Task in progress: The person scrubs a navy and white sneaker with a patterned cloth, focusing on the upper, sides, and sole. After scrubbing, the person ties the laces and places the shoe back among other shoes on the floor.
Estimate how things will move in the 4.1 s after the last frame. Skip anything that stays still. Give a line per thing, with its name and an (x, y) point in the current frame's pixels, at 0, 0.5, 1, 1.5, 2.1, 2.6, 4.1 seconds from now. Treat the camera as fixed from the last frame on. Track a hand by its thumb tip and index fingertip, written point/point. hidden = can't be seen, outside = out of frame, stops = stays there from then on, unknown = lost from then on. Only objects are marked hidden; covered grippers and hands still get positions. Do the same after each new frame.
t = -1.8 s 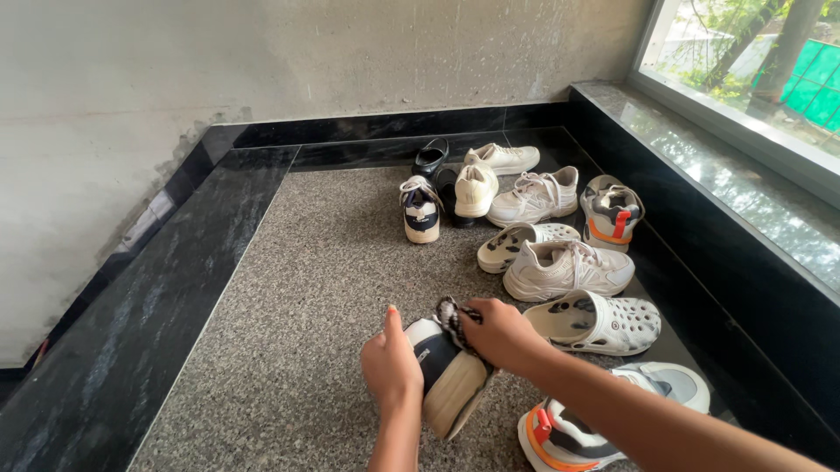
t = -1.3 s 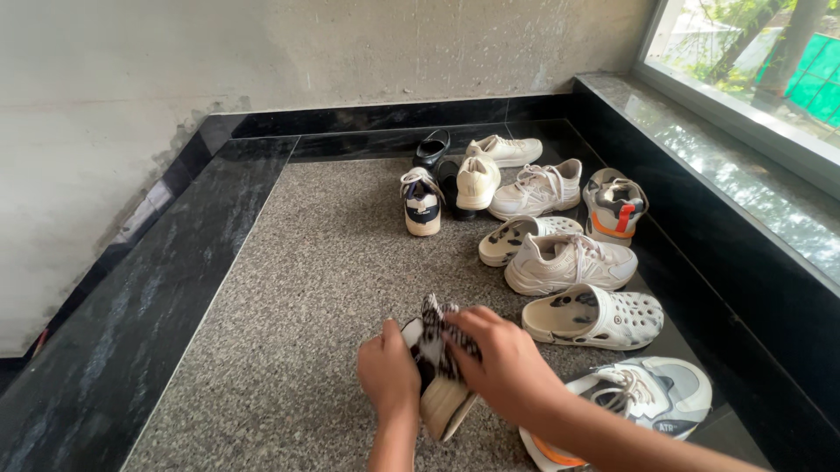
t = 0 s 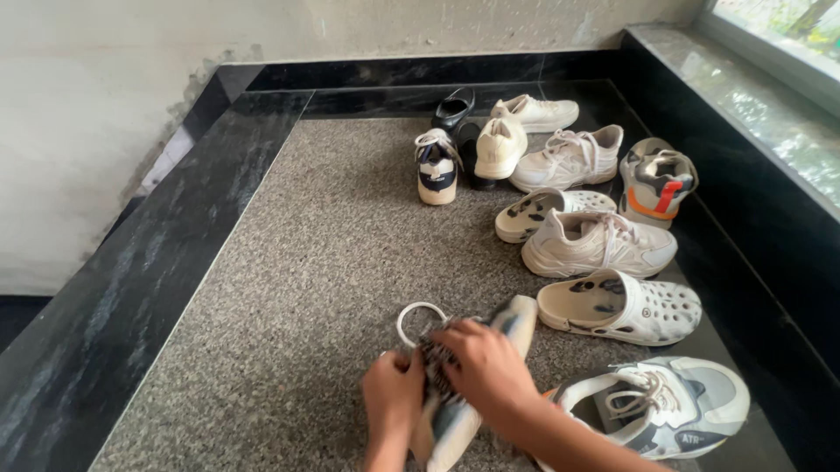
navy and white sneaker: (466, 387) (462, 387) (427, 369) (433, 367) (437, 357) (434, 358) (423, 357)
black and white patterned cloth: (440, 361) (499, 322) (434, 344) (466, 315) (482, 297) (432, 340) (420, 326)
left hand: (410, 351)/(412, 374) (462, 348)/(423, 368) (408, 337)/(395, 354) (418, 338)/(407, 363) (418, 339)/(410, 364) (403, 332)/(400, 356) (389, 339)/(392, 355)
right hand: (446, 365)/(432, 335) (495, 334)/(492, 298) (440, 386)/(425, 335) (465, 338)/(471, 302) (490, 304)/(497, 281) (458, 373)/(450, 333) (423, 361)/(440, 342)

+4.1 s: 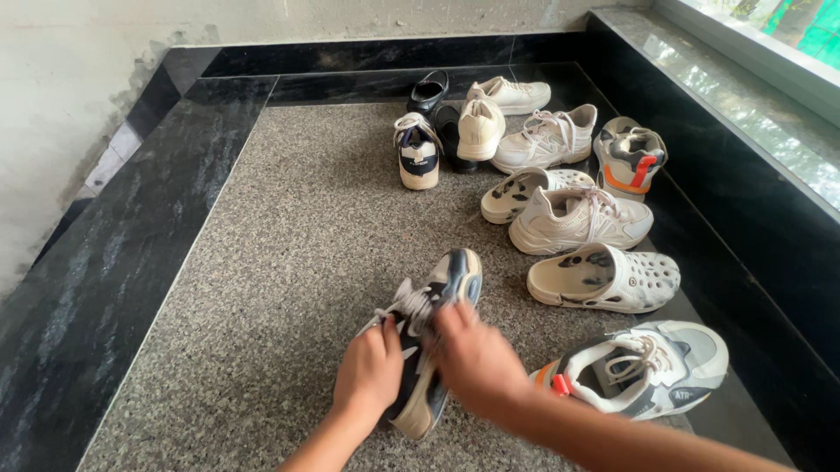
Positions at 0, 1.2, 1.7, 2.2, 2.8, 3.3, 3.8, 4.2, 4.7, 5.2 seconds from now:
navy and white sneaker: (425, 341) (434, 342) (433, 361) (419, 357) (415, 347) (409, 358) (415, 339) (404, 342) (413, 339) (409, 335)
black and white patterned cloth: (423, 309) (464, 274) (456, 334) (432, 335) (420, 332) (447, 368) (454, 281) (425, 298) (386, 326) (376, 311)
left hand: (390, 324)/(393, 342) (425, 338)/(405, 366) (434, 404)/(412, 355) (425, 405)/(391, 327) (414, 403)/(380, 329) (414, 387)/(389, 345) (376, 342)/(387, 317) (387, 364)/(390, 356) (390, 375)/(392, 364) (378, 360)/(383, 349)
right hand: (428, 343)/(443, 324) (478, 283)/(486, 260) (456, 342)/(470, 324) (451, 357)/(444, 329) (427, 359)/(431, 336) (435, 360)/(439, 350) (460, 276)/(462, 260) (458, 308)/(447, 283) (415, 348)/(409, 318) (405, 343)/(396, 313)

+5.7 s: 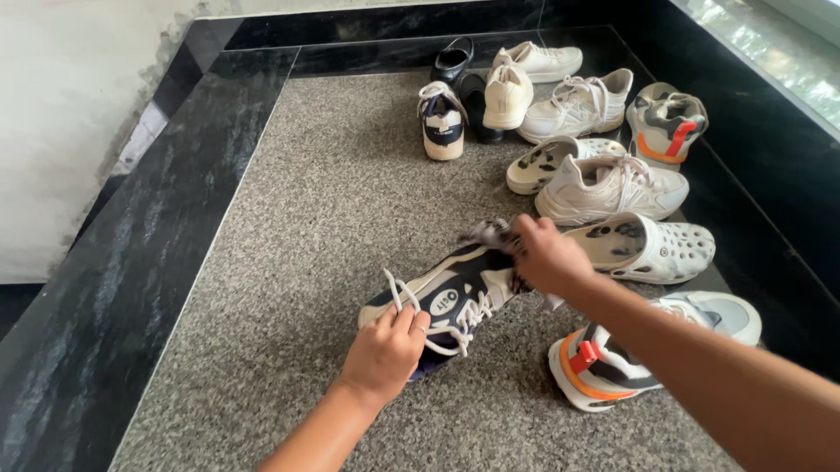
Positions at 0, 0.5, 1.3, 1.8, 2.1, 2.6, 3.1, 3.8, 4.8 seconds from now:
navy and white sneaker: (446, 302) (450, 303) (442, 308) (447, 317) (445, 304) (442, 297) (434, 300) (415, 312) (405, 331)
black and white patterned cloth: (499, 243) (504, 265) (450, 253) (464, 258) (497, 250) (511, 256) (436, 272) (471, 265) (480, 267)
left hand: (415, 329)/(417, 320) (417, 332)/(419, 320) (416, 341)/(419, 327) (421, 346)/(422, 328) (418, 338)/(420, 320) (415, 327)/(412, 309) (404, 309)/(404, 293) (381, 305)/(360, 281) (393, 318)/(371, 343)
right hand: (519, 253)/(519, 233) (512, 269)/(519, 242) (463, 257)/(461, 233) (487, 261)/(481, 238) (510, 275)/(507, 245) (520, 253)/(529, 235) (456, 301)/(458, 282) (479, 249)/(484, 258) (438, 233)/(449, 236)

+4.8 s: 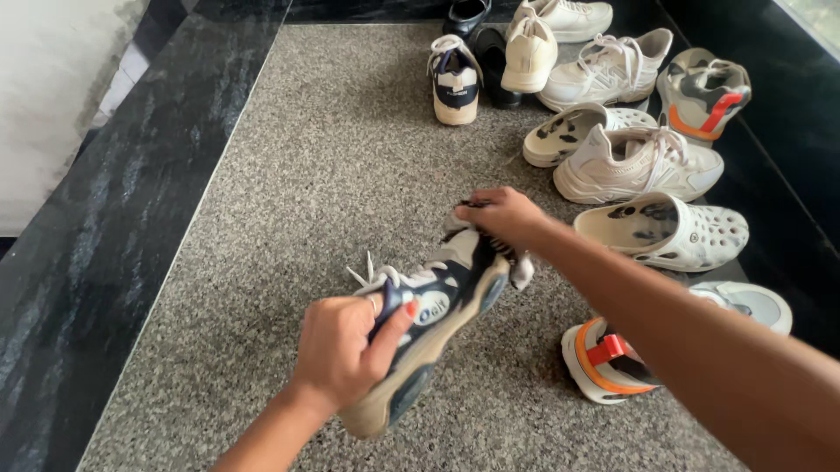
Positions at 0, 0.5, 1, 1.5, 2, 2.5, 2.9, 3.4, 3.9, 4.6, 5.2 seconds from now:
navy and white sneaker: (423, 321) (381, 297) (420, 297) (459, 57) (546, 176) outside (526, 98) outside (516, 36) (513, 13) (559, 150)
black and white patterned cloth: (501, 246) (368, 255) (431, 244) outside outside hidden outside hidden hidden hidden outside
left hand: (410, 307)/(383, 333) (348, 244)/(349, 278) (407, 246)/(428, 251) outside outside outside outside outside outside unknown
right hand: (457, 207)/(468, 210) (355, 270)/(378, 257) (420, 234)/(432, 184) (549, 18)/outside unknown

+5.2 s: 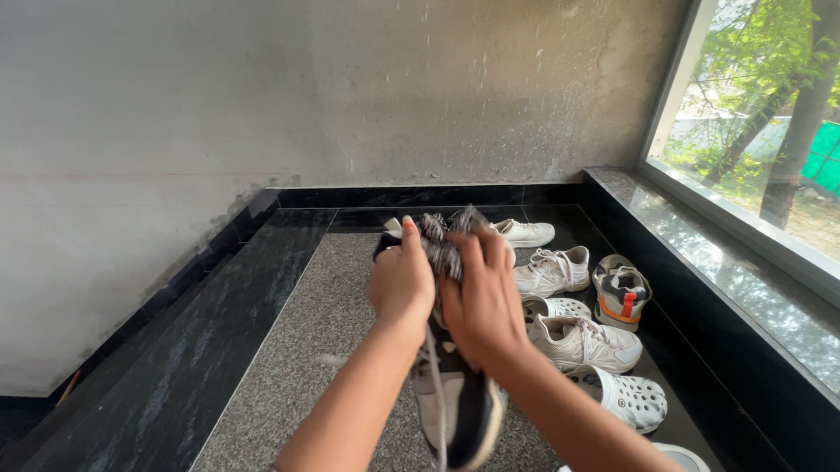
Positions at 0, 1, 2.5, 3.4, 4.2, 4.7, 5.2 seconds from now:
navy and white sneaker: (446, 354) (430, 342) (357, 307) (369, 310) (422, 291) (416, 296) (404, 284)
black and white patterned cloth: (446, 243) (424, 243) (377, 277) (458, 270) (453, 255) (445, 283) (450, 289)
left hand: (407, 221)/(420, 260) (386, 243)/(403, 261) (289, 223)/(304, 228) (381, 215)/(382, 246) (421, 212)/(410, 249) (418, 226)/(397, 257) (417, 216)/(395, 249)
right hand: (448, 277)/(455, 236) (434, 260)/(432, 230) (370, 329)/(369, 301) (438, 236)/(420, 240) (440, 230)/(435, 228) (442, 258)/(443, 253) (450, 256)/(446, 245)

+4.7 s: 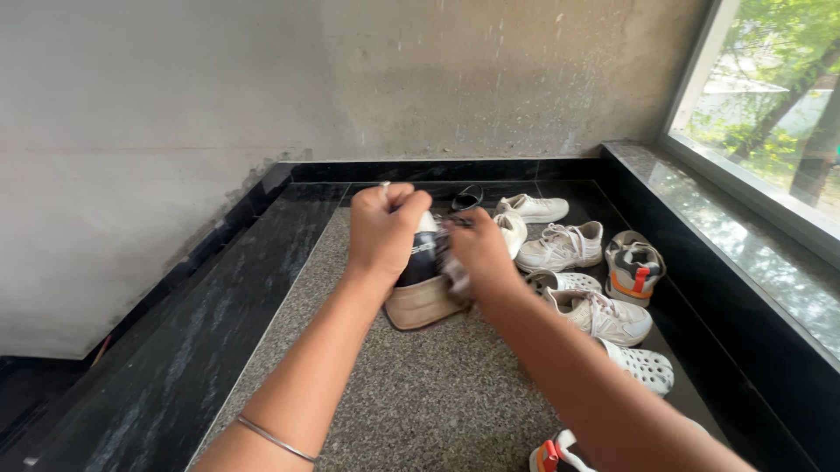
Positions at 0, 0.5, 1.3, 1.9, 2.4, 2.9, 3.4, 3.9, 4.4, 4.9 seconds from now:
navy and white sneaker: (423, 265) (410, 253) (403, 227) (401, 214) (389, 176) (396, 185) (390, 187) (438, 166) (379, 207) (381, 213)
black and white patterned cloth: (453, 256) (458, 262) (471, 216) (477, 208) (440, 216) (443, 224) (448, 192) (501, 197) (431, 247) (471, 212)
left hand: (424, 196)/(403, 226) (423, 186)/(401, 218) (468, 249)/(446, 257) (361, 177)/(405, 190) (389, 168)/(364, 183) (392, 161)/(366, 194) (376, 160)/(389, 192) (466, 188)/(415, 190) (357, 171)/(379, 202) (345, 166)/(394, 178)
right hand: (450, 230)/(451, 226) (458, 229)/(454, 219) (462, 221)/(461, 203) (451, 216)/(466, 202) (463, 166)/(476, 181) (460, 205)/(474, 200) (444, 216)/(460, 206) (510, 169)/(489, 178) (439, 290)/(426, 265) (481, 195)/(492, 185)

